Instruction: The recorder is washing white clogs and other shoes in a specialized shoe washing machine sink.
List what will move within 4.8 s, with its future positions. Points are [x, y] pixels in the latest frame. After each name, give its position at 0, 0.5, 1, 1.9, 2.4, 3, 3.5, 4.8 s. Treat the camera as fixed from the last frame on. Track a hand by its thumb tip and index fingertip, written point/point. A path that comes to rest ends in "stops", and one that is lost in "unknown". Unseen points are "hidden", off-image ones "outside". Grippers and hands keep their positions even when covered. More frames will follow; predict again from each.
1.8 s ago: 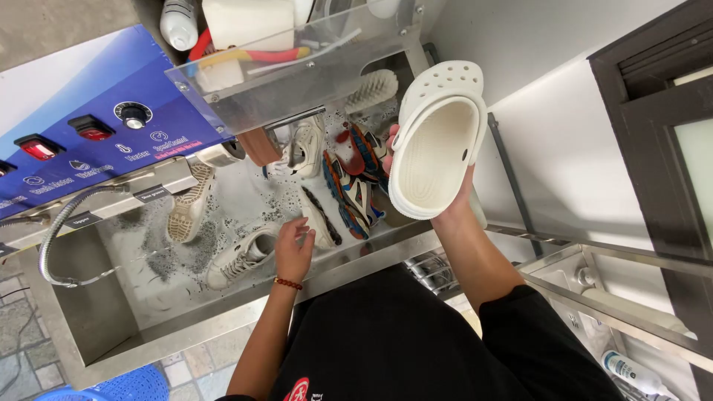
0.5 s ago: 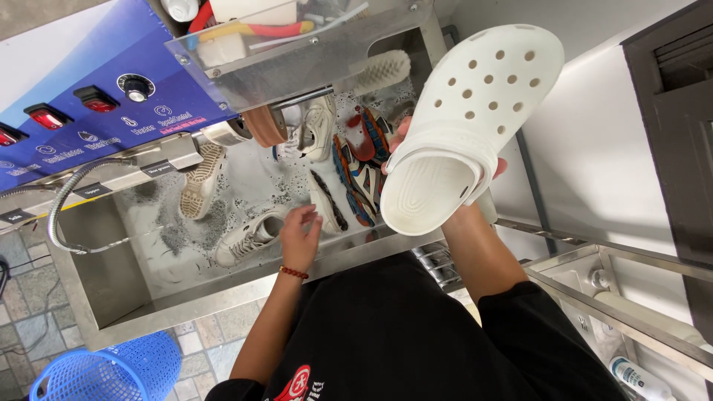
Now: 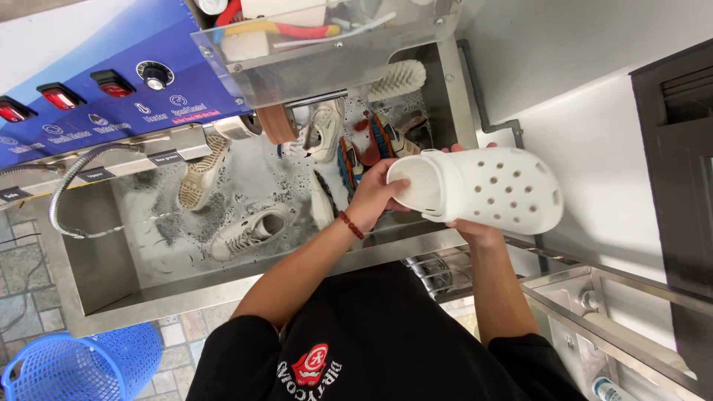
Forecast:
white clog: [477, 189] [425, 183] [397, 127] [397, 127] [401, 127] [401, 128] [401, 102] [395, 107]
left hand: [408, 179]/[407, 167] [429, 132]/[440, 120] [280, 238]/[276, 230] [266, 239]/[262, 231] [261, 234]/[256, 226] [263, 238]/[259, 231] [264, 241]/[258, 233] [267, 237]/[264, 229]
right hand: [457, 220]/[488, 143] [438, 160]/[422, 161] [405, 96]/[404, 80] [403, 87]/[405, 78] [413, 88]/[410, 83] [407, 96]/[410, 84] [377, 104]/[417, 59] [375, 110]/[407, 68]

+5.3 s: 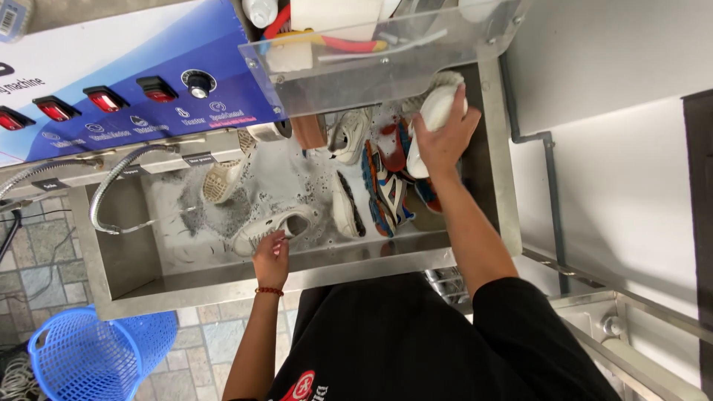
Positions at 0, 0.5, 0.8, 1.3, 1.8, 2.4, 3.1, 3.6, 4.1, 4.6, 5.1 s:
white clog: [435, 123] [428, 138] [429, 139] [425, 140] [436, 144] [444, 137] [434, 134] [434, 137] [442, 141] [468, 166] [457, 188]
left hand: [284, 245]/[282, 237] [287, 243]/[284, 235] [284, 246]/[281, 237] [281, 252]/[278, 245] [283, 247]/[280, 241] [280, 250]/[277, 243] [283, 250]/[279, 243] [282, 249]/[279, 241] [280, 247]/[278, 240] [290, 239]/[289, 231] [302, 236]/[300, 229]
right hand: [415, 117]/[464, 87] [441, 103]/[479, 85] [456, 103]/[428, 95] [449, 96]/[421, 91] [465, 90]/[437, 87] [469, 80]/[442, 80] [467, 83]/[441, 85] [471, 85]/[442, 84] [471, 87]/[443, 87] [505, 117]/[468, 107] [504, 141]/[456, 115]

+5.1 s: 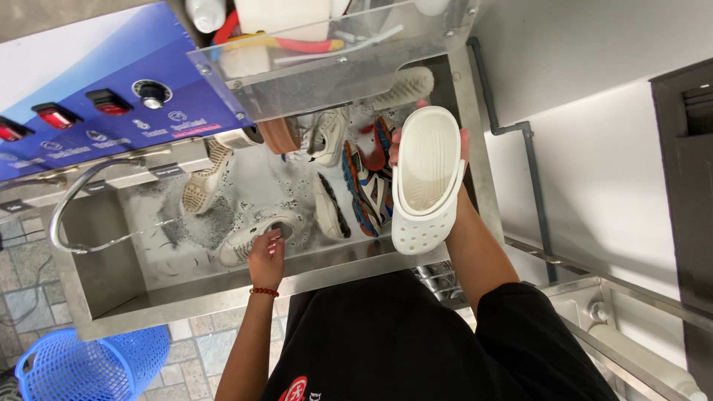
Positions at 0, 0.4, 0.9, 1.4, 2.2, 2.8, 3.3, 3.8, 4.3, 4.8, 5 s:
white clog: [427, 180] [341, 187] [296, 204] [306, 213] [346, 178] [407, 115] [403, 120] [408, 119] [415, 125] [410, 124] [410, 122]
left hand: [280, 238]/[278, 231] [298, 227]/[295, 205] [259, 245]/[243, 234] [221, 265]/[220, 259] [250, 244]/[252, 238] [275, 246]/[277, 239] stops
right hand: [470, 130]/[421, 106] [357, 130]/[319, 137] [280, 189]/[283, 193] [293, 197]/[291, 194] [356, 147]/[325, 150] [430, 60]/[400, 64] [428, 70]/[398, 70] [431, 65]/[402, 67] [437, 74]/[413, 74] [426, 72]/[405, 76] [428, 69]/[406, 72]

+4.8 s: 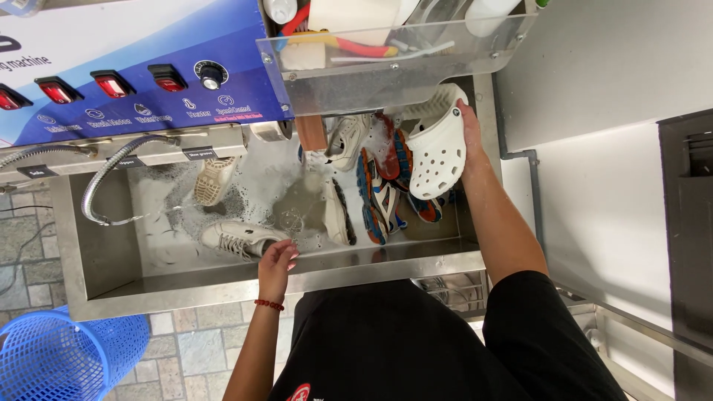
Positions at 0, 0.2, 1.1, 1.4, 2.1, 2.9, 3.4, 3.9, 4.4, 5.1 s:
white clog: [438, 146] [438, 144] [444, 147] [442, 151] [460, 139] [442, 139] [437, 148] [435, 150] [439, 148] [440, 144]
right hand: [460, 98]/[437, 100] [463, 96]/[440, 96] [469, 99]/[444, 100] [466, 104]/[445, 101] [447, 117]/[461, 83] [451, 99]/[454, 82] [467, 104]/[439, 100] [465, 108]/[437, 102] [467, 100]/[439, 99] [472, 99]/[449, 99]

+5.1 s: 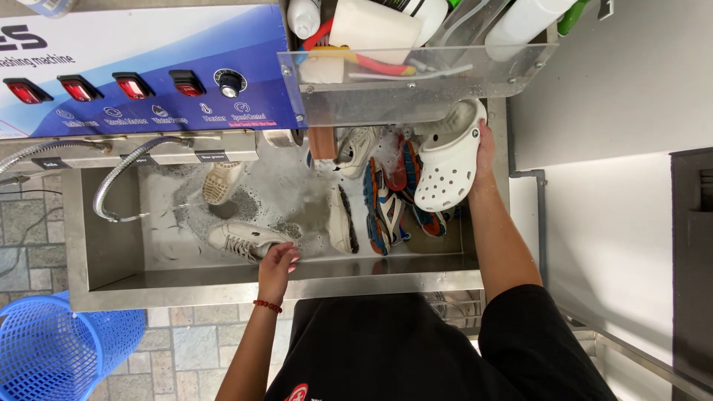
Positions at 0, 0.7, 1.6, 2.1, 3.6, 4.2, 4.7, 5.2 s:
white clog: [449, 159] [442, 166] [451, 159] [449, 163] [443, 166] [455, 154] [462, 147] [462, 154]
left hand: [291, 251]/[293, 244] [294, 251]/[296, 245] [291, 251]/[293, 246] [293, 251]/[294, 244] [305, 243]/[307, 238] stops
right hand: [485, 118]/[462, 115] [476, 129]/[451, 121] [484, 118]/[461, 118] [482, 125]/[456, 122] [463, 129]/[450, 126] [455, 125]/[471, 97] [460, 104]/[460, 94] [442, 137]/[471, 97]

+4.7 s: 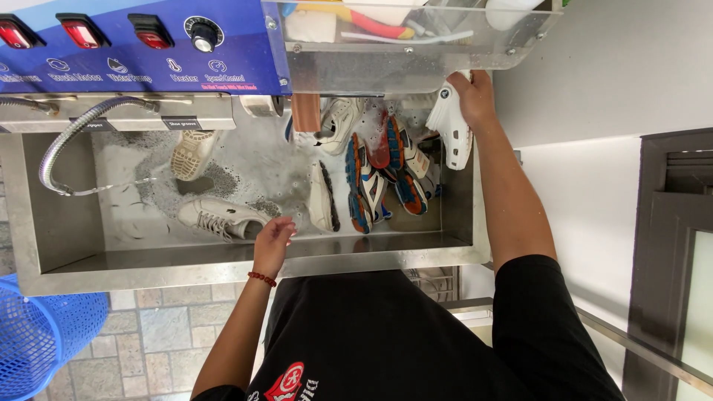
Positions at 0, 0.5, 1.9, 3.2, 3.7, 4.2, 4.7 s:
white clog: [452, 123] [453, 129] [422, 204] [365, 216] [392, 194] [461, 138] [445, 120]
left hand: [291, 226]/[292, 220] [291, 224]/[292, 220] [357, 235]/[372, 216] [326, 270]/[323, 222] [346, 231]/[359, 202] [309, 219]/[311, 208] [277, 234]/[278, 223]
right hand: [452, 76]/[452, 67] [433, 110]/[463, 69] [496, 195]/[471, 129] [418, 215]/[420, 137] [440, 204]/[403, 166] [503, 110]/[478, 98] [482, 87]/[455, 80]

